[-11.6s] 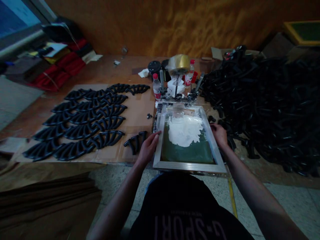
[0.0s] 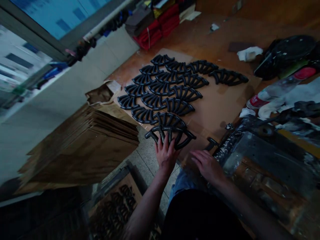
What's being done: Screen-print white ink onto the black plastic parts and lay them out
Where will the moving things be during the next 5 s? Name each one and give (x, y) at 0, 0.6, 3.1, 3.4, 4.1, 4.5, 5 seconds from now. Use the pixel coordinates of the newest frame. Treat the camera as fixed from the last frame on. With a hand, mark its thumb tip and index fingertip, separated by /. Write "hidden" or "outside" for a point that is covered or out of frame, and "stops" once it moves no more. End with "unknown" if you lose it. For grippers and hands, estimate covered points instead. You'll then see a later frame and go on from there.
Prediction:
aluminium screen-printing frame: (305, 130) (305, 130) (305, 130) (305, 130) outside outside (294, 215)
small ink squeegee: outside outside outside outside outside outside (296, 191)
black plastic handle: (187, 139) (191, 130) hidden (180, 127) stops
black plastic handle: (178, 137) (182, 127) hidden (175, 125) stops
black plastic handle: (170, 135) (173, 124) hidden (171, 123) stops
black plastic handle: (161, 133) (164, 122) hidden (166, 121) stops
black plastic handle: (152, 136) (154, 125) hidden (161, 120) stops
left hand: (178, 148)/(174, 139) (180, 139)/(177, 129) (206, 141)/(206, 136) (205, 141)/(204, 134) (291, 152)/(281, 143) (319, 208)/(298, 193) (242, 183)/(236, 165)
right hand: (194, 158)/(189, 153) (195, 159)/(190, 154) outside outside (273, 204)/(262, 191) unknown

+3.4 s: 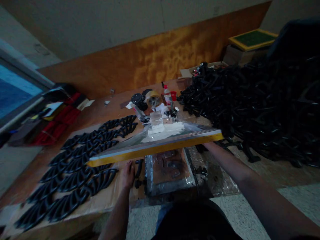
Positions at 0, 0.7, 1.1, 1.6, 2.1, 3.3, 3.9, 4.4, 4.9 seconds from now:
aluminium screen-printing frame: (160, 139) (166, 135) (163, 159) (170, 160) (171, 160) (160, 134) stops
small ink squeegee: (157, 123) (157, 123) (157, 123) (161, 150) (162, 166) (155, 123) stops
black plastic handle: hidden (165, 161) hidden hidden hidden (148, 171) (137, 171) (130, 172) (130, 172)
black plastic handle: hidden hidden hidden hidden hidden (198, 151) (193, 155) (193, 162) (202, 150)
left hand: (133, 167)/(132, 162) (126, 144)/(129, 142) (128, 158)/(140, 155) (151, 170)/(150, 162) (151, 170)/(150, 163) (149, 172)/(159, 174) unknown
right hand: (190, 132)/(190, 129) (170, 164)/(164, 163) unknown

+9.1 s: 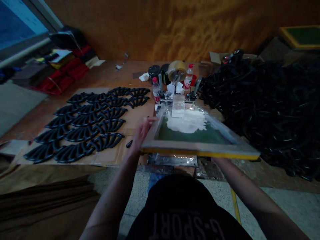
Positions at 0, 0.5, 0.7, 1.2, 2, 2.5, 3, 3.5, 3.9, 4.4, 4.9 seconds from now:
aluminium screen-printing frame: (191, 129) (182, 139) (182, 138) (183, 140) (189, 111) (189, 111) (195, 107) (187, 126) (183, 139) (182, 139) (196, 114)
small ink squeegee: (178, 106) (175, 128) (177, 142) (176, 128) (179, 96) (179, 96) (179, 96) (179, 96) (176, 144) (174, 138) (178, 100)
black plastic handle: hidden hidden hidden hidden (174, 138) (124, 152) stops
black plastic handle: (227, 148) (227, 148) (227, 148) (227, 148) (227, 148) (223, 148) (177, 140) hidden hidden hidden (178, 141)
left hand: (149, 120)/(157, 121) (161, 143)/(159, 136) (161, 143)/(159, 137) (161, 143)/(158, 136) (173, 138)/(176, 141) (129, 150)/(129, 154) (144, 109)/(152, 112) unknown

